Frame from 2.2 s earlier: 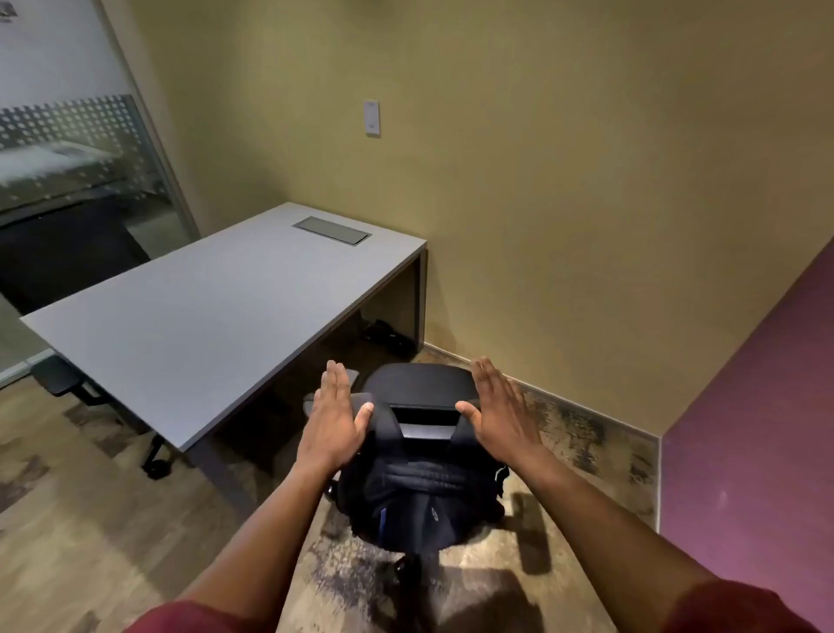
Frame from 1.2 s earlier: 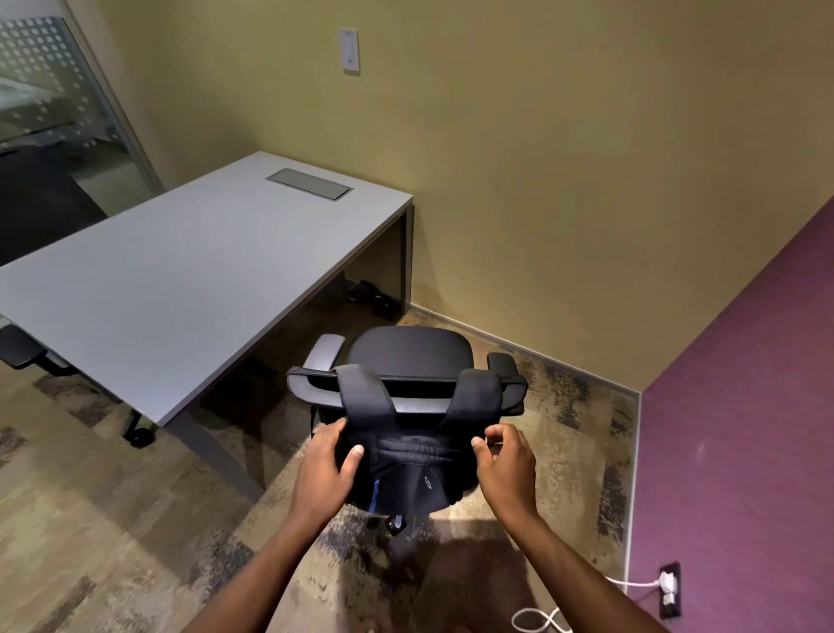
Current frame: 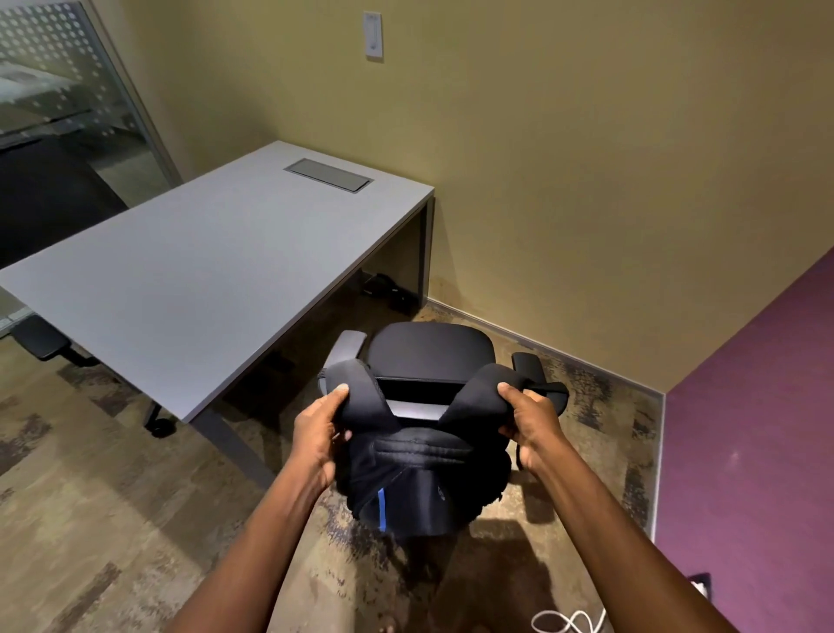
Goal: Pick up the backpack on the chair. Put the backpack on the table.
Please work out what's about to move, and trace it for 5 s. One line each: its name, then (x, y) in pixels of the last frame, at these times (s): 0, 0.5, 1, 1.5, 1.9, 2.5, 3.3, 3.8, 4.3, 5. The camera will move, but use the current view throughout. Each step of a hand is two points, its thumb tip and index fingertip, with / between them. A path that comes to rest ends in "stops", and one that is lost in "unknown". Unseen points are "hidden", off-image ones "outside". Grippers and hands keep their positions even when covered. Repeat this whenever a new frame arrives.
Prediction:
black backpack with blue stripe: (424, 476) (423, 463) (443, 478) (472, 478) (512, 529) (645, 539) (721, 480) (735, 415) (704, 345) (670, 247)
left hand: (346, 390)/(349, 394) (339, 398)/(332, 407) (345, 413)/(342, 419) (389, 439)/(380, 438) (430, 457)/(421, 462) (599, 519)/(592, 443) (720, 382)/(738, 369) (732, 325)/(766, 311) (684, 275)/(672, 246) (654, 196)/(639, 191)
right hand: (499, 384)/(498, 386) (509, 380)/(506, 383) (533, 379)/(532, 380) (577, 392)/(581, 388) (619, 416)/(631, 413) (718, 412)/(715, 406) outside (802, 379)/(829, 355) (777, 284)/(789, 274) (725, 207)/(726, 192)

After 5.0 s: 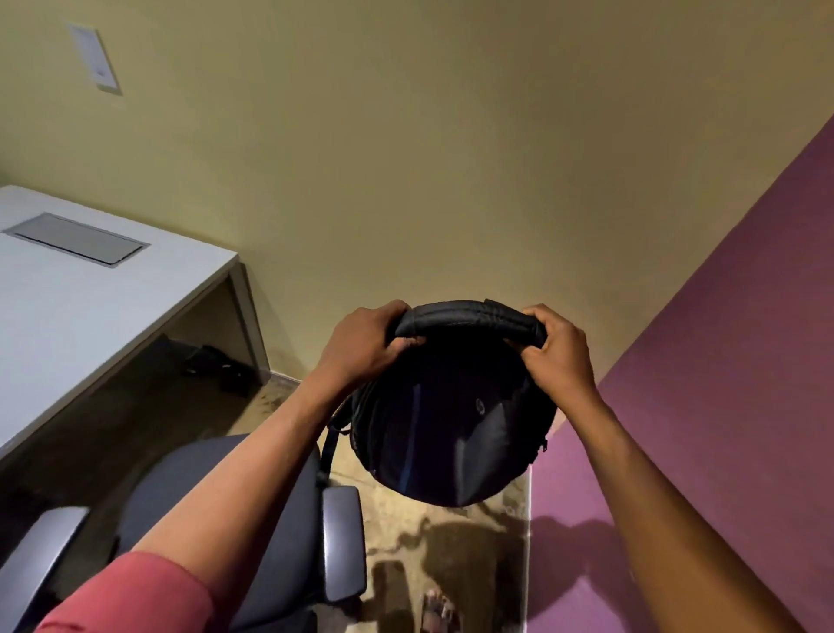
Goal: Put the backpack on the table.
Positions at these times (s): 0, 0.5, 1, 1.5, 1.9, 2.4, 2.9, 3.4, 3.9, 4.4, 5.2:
black backpack with blue stripe: (452, 405) (408, 355) (349, 305) (276, 276) (229, 261) (157, 219) (118, 203) (132, 195) (148, 188) (152, 201) (148, 200)
left hand: (420, 338)/(404, 327) (396, 275)/(383, 268) (342, 221)/(336, 213) (249, 178)/(249, 173) (219, 145)/(205, 134) (176, 117)/(146, 109) (153, 120)/(109, 103) (168, 111)/(117, 90) (142, 116)/(104, 106) (87, 167)/(88, 165) (134, 178)/(128, 168)
right hand: (514, 344)/(512, 325) (468, 274)/(461, 256) (412, 212)/(394, 195) (307, 162)/(308, 156) (229, 119)/(220, 129) (149, 96)/(138, 93) (117, 90)/(103, 79) (123, 74)/(113, 65) (110, 81)/(109, 64) (130, 96)/(114, 70) (116, 92)/(107, 68)

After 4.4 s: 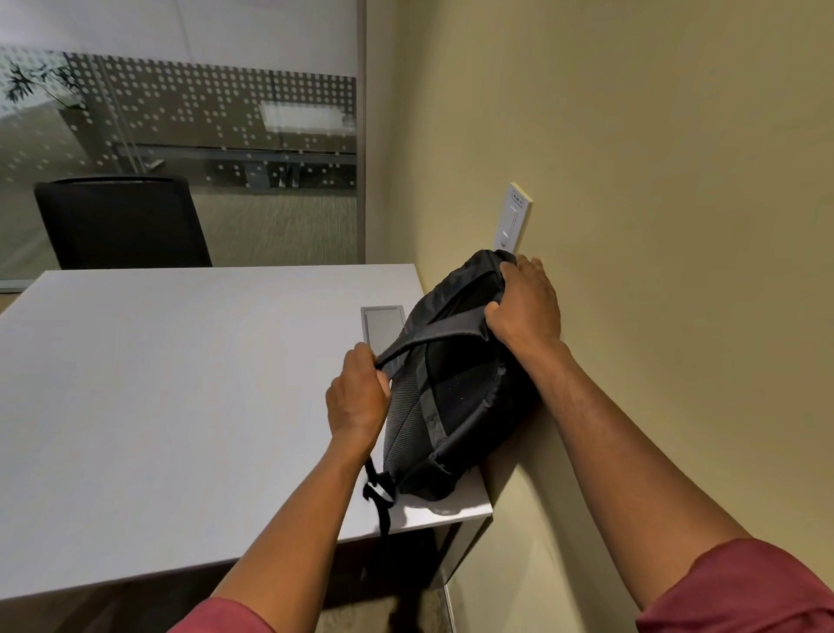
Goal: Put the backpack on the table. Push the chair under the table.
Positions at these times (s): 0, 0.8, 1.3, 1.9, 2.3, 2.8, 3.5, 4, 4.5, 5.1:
left hand: (371, 371)/(372, 371) (410, 409)/(417, 390) (366, 451)/(351, 411) outside outside unknown
right hand: (498, 302)/(510, 261) (481, 296)/(501, 258) (444, 357)/(457, 317) outside/(304, 584) outside unknown

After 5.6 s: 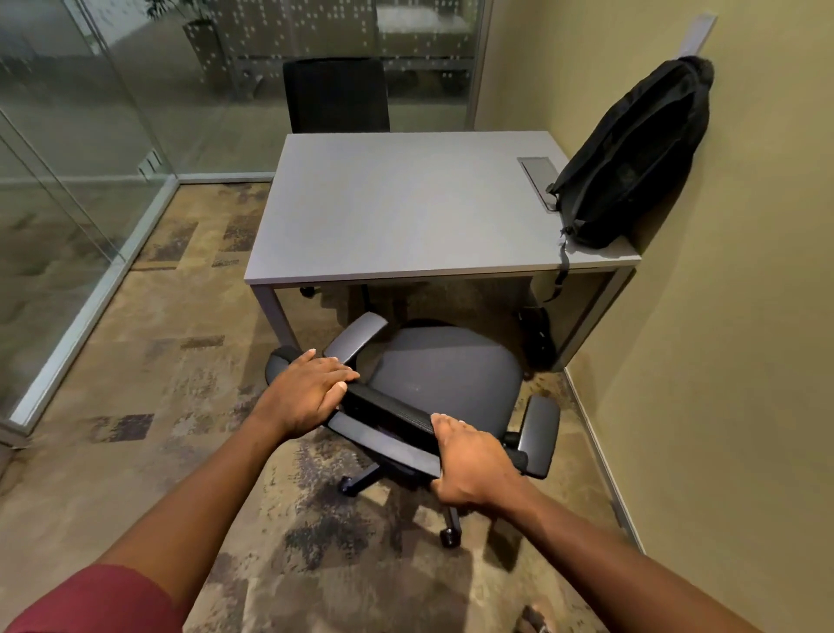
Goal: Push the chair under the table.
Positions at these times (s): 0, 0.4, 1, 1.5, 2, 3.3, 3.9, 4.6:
black office chair with armrests: (420, 405) (439, 395) (465, 369) (479, 353) (477, 343) (470, 318) (477, 317) (469, 309)
left hand: (344, 380)/(358, 374) (388, 381)/(393, 379) (453, 344)/(447, 331) (495, 328)/(481, 312) (508, 301)/(488, 283) (482, 228)/(469, 222) (475, 228)/(465, 220) (489, 227)/(480, 216)
right hand: (432, 476)/(435, 411) (511, 455)/(498, 400) (532, 395)/(545, 341) (577, 360)/(571, 312) (582, 323)/(569, 295) (534, 234)/(532, 233) (532, 232)/(530, 231) (536, 231)/(536, 223)

